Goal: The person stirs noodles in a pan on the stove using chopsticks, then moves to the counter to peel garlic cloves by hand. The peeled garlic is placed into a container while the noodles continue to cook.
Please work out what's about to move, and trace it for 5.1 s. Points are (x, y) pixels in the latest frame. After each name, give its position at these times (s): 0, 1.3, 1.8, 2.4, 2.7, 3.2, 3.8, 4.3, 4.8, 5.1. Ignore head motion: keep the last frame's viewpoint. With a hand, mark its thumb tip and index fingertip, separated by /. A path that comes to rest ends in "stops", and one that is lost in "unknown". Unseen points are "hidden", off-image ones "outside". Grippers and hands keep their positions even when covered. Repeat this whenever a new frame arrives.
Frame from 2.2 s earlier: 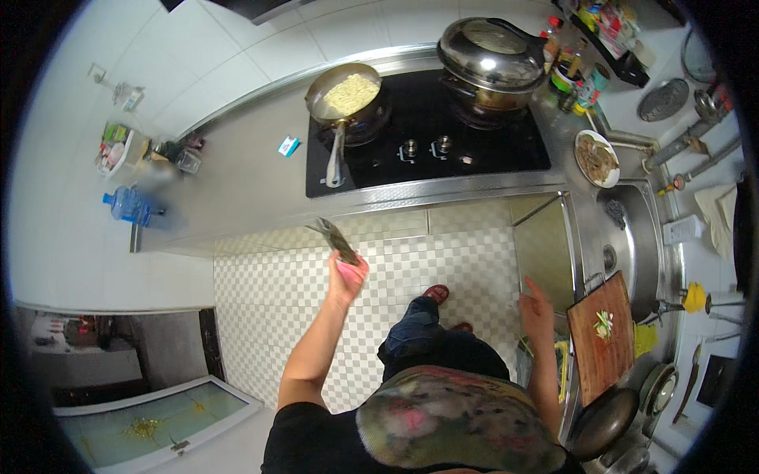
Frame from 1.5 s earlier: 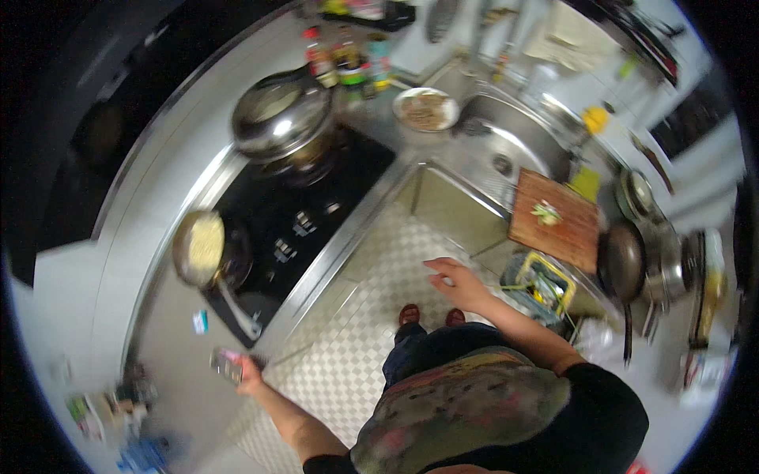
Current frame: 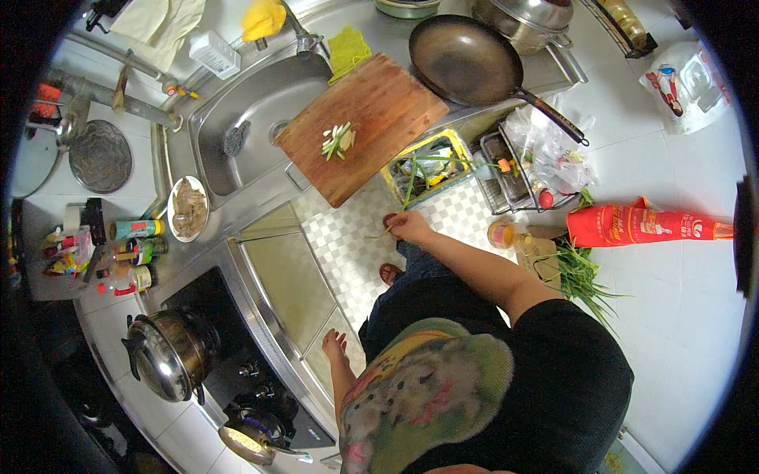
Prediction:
pair of dark chopsticks: hidden hidden hidden hidden hidden (69, 93) (149, 319) (254, 467) outside outside
left hand: (332, 329)/(332, 329) (344, 326)/(345, 325) (346, 319)/(350, 318) (287, 292)/(290, 291) (270, 294)/(275, 292) (333, 316)/(343, 316) (209, 322)/(194, 321) (250, 458)/(245, 457) (266, 470)/(261, 472) (259, 464)/(261, 466)
right hand: (392, 230)/(391, 225) (437, 188)/(438, 181) (444, 190)/(443, 176) (185, 1)/outside unknown

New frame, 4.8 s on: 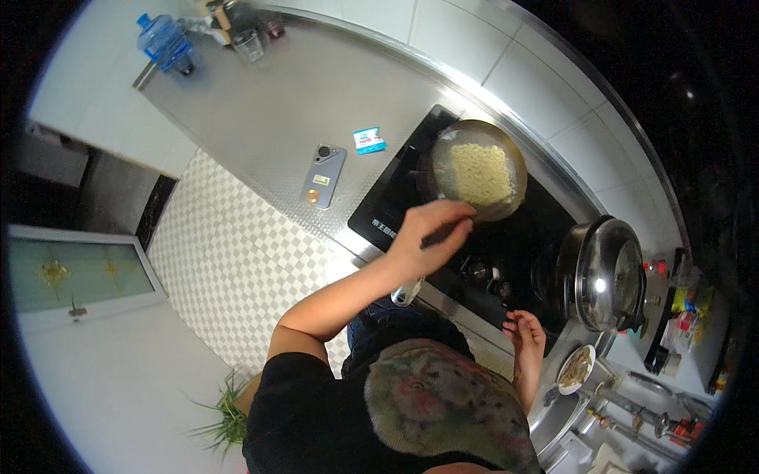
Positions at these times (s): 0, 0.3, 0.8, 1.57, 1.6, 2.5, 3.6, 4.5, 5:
pair of dark chopsticks: (457, 223) (464, 178) (432, 149) (424, 143) (426, 142) (467, 172) (414, 139) (414, 167) (426, 137)
instant noodles: (480, 173) (480, 173) (471, 165) (475, 168) (476, 168) (480, 173) (473, 147) (464, 168) (477, 157)
left hand: (465, 224)/(472, 212) (464, 178)/(460, 174) (419, 134)/(424, 133) (390, 128)/(401, 137) (391, 126)/(403, 135) (462, 157)/(454, 169) (373, 131)/(396, 137) (389, 145)/(399, 158) (387, 125)/(408, 133)

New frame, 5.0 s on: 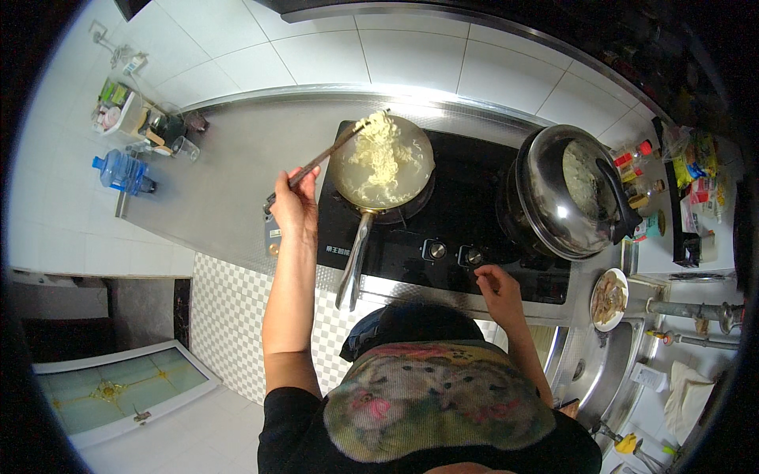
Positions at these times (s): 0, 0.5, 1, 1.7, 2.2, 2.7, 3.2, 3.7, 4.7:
pair of dark chopsticks: (313, 165) (324, 165) (340, 186) (316, 159) (327, 208) (574, 352) (578, 334) (582, 332) hidden
instant noodles: (379, 152) (380, 167) (389, 171) (390, 170) (390, 170) (390, 170) hidden hidden hidden
left hand: (281, 173)/(300, 169) (298, 157)/(309, 158) (306, 183)/(323, 186) (280, 149)/(297, 156) (378, 186)/(375, 192) (569, 355)/(577, 348) (577, 343)/(583, 327) (581, 340)/(582, 323) (458, 397)/(461, 392)
right hand: (481, 277)/(479, 272) (483, 278)/(482, 274) (482, 280)/(481, 275) (475, 288)/(476, 281) (487, 338)/(490, 333) (488, 421)/(493, 417) (461, 462)/(461, 460) (397, 431)/(395, 426) (403, 462)/(401, 462)

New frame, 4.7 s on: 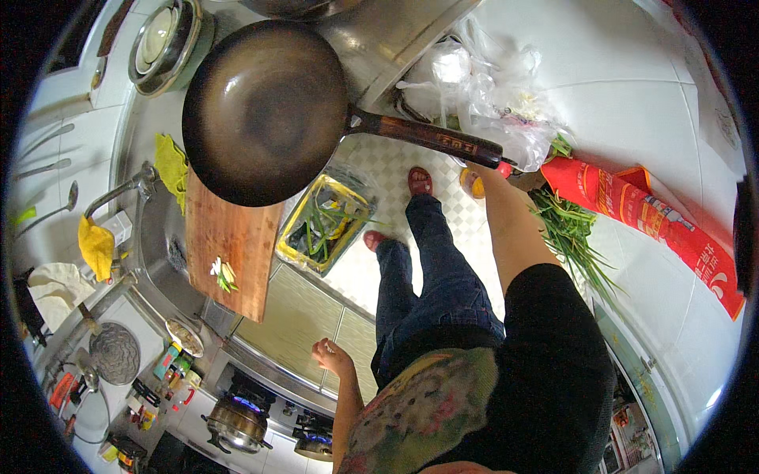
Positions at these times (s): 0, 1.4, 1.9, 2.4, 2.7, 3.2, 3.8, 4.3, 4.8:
garlic bulb: hidden (297, 287) (262, 279) (299, 268) (334, 285) (344, 285) (338, 263) (323, 251) (358, 240)
green cucumber: hidden hidden hidden hidden hidden hidden (519, 111) (535, 83) (473, 72)
thin clear plastic bag: (504, 107) (504, 107) (504, 107) (504, 107) (504, 107) (504, 107) (481, 87) (514, 115) (486, 101)
left hand: (329, 342)/(325, 340) (303, 298)/(301, 288) (262, 289)/(266, 284) (297, 279)/(294, 269) (333, 290)/(329, 283) (343, 288)/(338, 282) (337, 270)/(333, 261) (317, 257)/(316, 252) (359, 245)/(350, 236)
right hand: (465, 158)/(470, 152) (303, 304)/(286, 277) (327, 256)/(322, 255) (417, 140)/(409, 132) (470, 133)/(467, 109) (447, 123)/(451, 107) (535, 111)/(542, 104) (552, 64)/(562, 69) (503, 49)/(512, 65)

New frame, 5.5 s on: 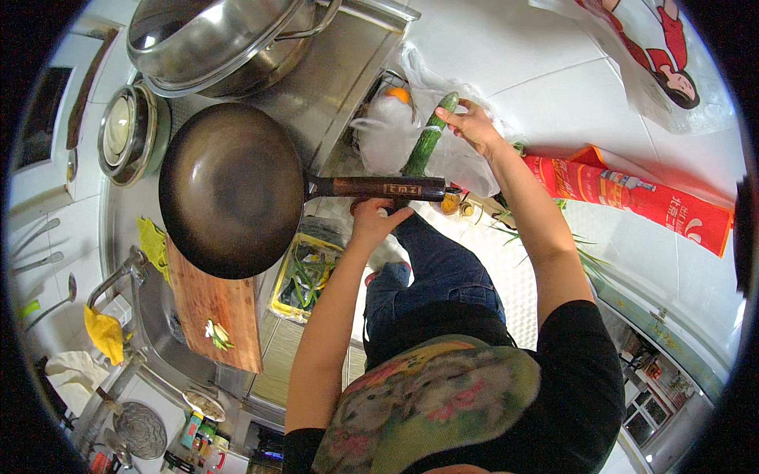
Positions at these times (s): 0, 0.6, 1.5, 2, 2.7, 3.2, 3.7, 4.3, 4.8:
garlic bulb: hidden hidden hidden (330, 354) (344, 428) (352, 433) hidden hidden hidden
green cucumber: (426, 145) (417, 154) (413, 165) (329, 304) (301, 412) (315, 443) (315, 411) (325, 399) (334, 412)
thin clear plastic bag: (463, 142) (454, 107) (464, 112) (412, 114) (288, 419) stops
left hand: (407, 211)/(391, 207) (405, 203)/(401, 194) (397, 217)/(393, 206) (345, 352)/(338, 334) (356, 424)/(341, 411) (366, 424)/(347, 416) (346, 394)/(317, 394) (350, 374)/(336, 373) (363, 387)/(347, 384)
right hand: (437, 111)/(450, 104) (459, 109)/(420, 115) (466, 67)/(460, 69) (406, 114)/(414, 97) (345, 315)/(323, 309) (322, 387)/(302, 389) (330, 351)/(315, 347) (348, 362)/(341, 344) (362, 368)/(355, 353)

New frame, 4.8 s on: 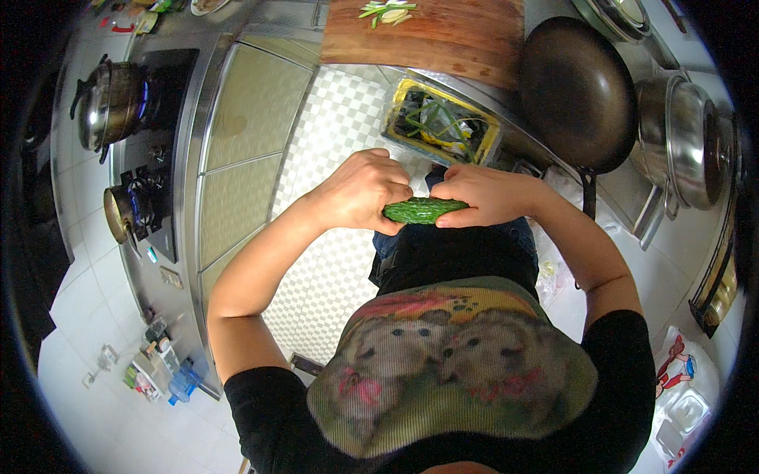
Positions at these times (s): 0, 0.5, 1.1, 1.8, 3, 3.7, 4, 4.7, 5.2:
garlic bulb: hidden hidden hidden hidden (381, 160) (405, 135) (417, 133) (430, 131) (430, 124)
green cucumber: (421, 210) (421, 226) (373, 236) (323, 229) (510, 22) (511, 36) stops
left hand: (390, 222)/(396, 201) (400, 237)/(400, 218) (388, 245)/(390, 214) (339, 223)/(336, 184) (366, 166)/(378, 131) (405, 144)/(396, 121) (427, 146)/(416, 121) (440, 139)/(431, 125) (439, 132)/(432, 116)
right hand: (445, 226)/(450, 211) (450, 238)/(452, 226) (440, 147)/(441, 126) (424, 203)/(406, 197) (491, 48)/(485, 49) (441, 103)/(440, 93) (427, 141)/(426, 121) (439, 129)/(433, 125) (440, 121)/(435, 116)

